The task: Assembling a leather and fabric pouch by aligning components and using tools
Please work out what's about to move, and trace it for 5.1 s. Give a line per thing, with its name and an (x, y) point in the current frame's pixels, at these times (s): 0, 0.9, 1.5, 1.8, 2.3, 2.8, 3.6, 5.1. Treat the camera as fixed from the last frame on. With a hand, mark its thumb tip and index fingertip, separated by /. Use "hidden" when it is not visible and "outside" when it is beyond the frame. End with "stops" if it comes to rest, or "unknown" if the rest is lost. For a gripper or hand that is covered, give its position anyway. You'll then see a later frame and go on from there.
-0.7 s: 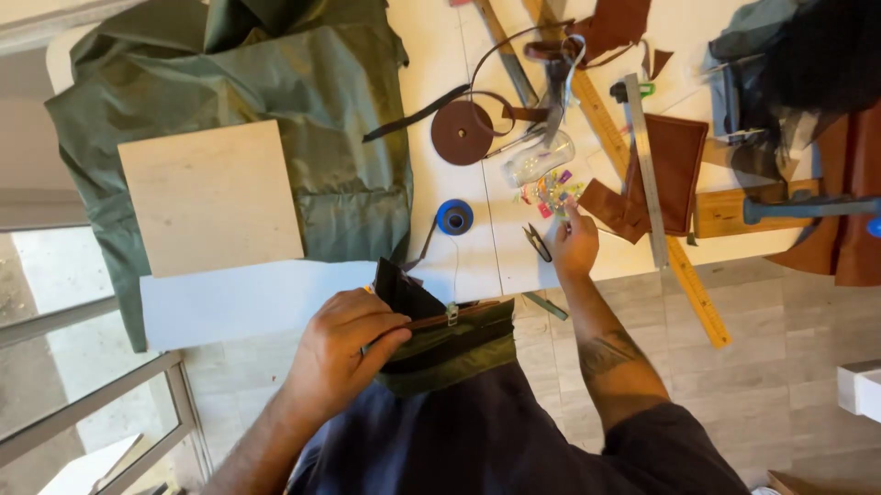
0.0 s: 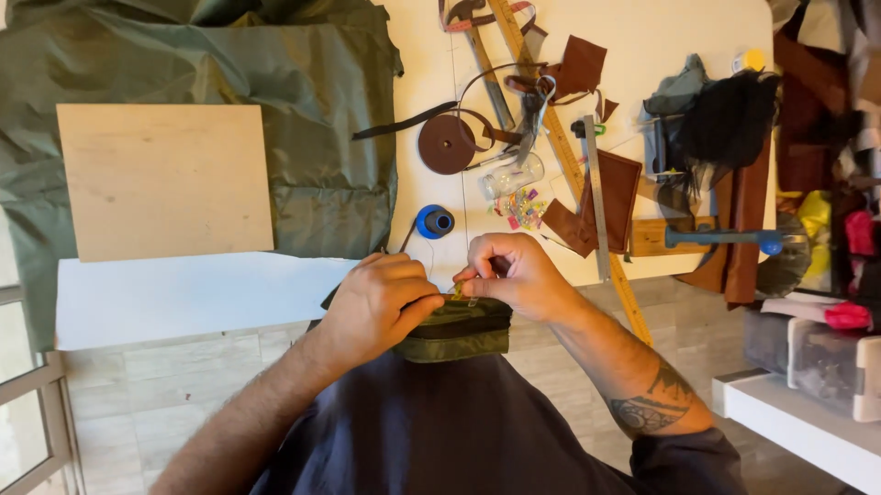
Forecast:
green fabric zipper pouch with leather trim: (452, 327) (443, 347) (437, 340) (449, 336) (468, 312) (466, 317) (418, 360) (377, 321)
small yellow sewing clip: (458, 290) (445, 300) (435, 304) (446, 296) (465, 285) (471, 286) hidden hidden
left hand: (440, 295)/(431, 303) (434, 309)/(428, 315) (424, 309)/(431, 300) (436, 318)/(436, 303) (429, 306)/(433, 292) (438, 305)/(436, 298) (424, 337)/(425, 330) (390, 306)/(384, 276)
right hand: (458, 291)/(487, 285) (437, 321)/(439, 285) (442, 311)/(442, 302) (458, 313)/(449, 299) (533, 235)/(534, 220) (540, 224)/(540, 218) (441, 325)/(457, 325) (380, 298)/(376, 289)

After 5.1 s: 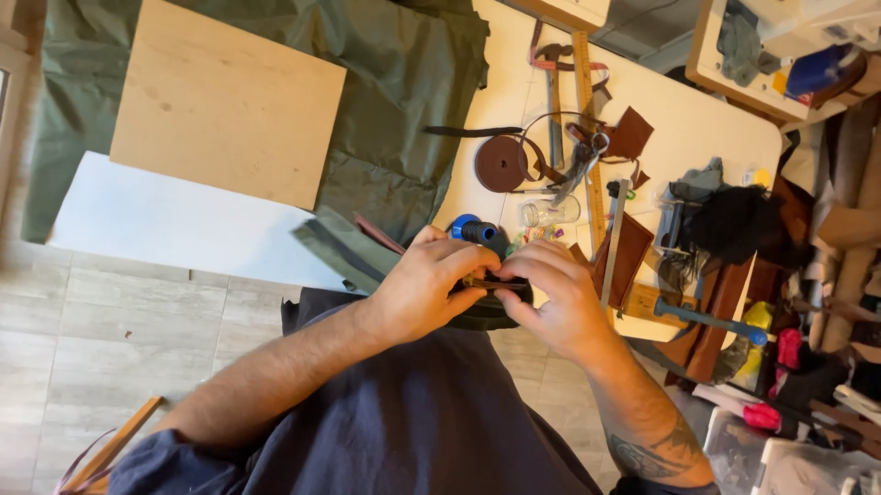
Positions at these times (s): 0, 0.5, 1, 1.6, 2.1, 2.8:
green fabric zipper pouch with leather trim: (482, 302) (499, 293) (495, 298) (537, 299) (510, 300) (419, 292)
small plastic sewing clip: hidden (516, 269) (497, 272) (550, 275) (538, 272) hidden
left hand: (488, 293)/(500, 264) (480, 281)/(480, 264) (467, 302)/(465, 285) (517, 290)/(516, 283) (503, 283)/(499, 284) (434, 279)/(414, 276)
right hand: (495, 283)/(498, 274) (654, 211)/(654, 210) (543, 250)/(545, 247) (549, 259)/(546, 259) (560, 247)/(564, 250) (437, 274)/(475, 272)

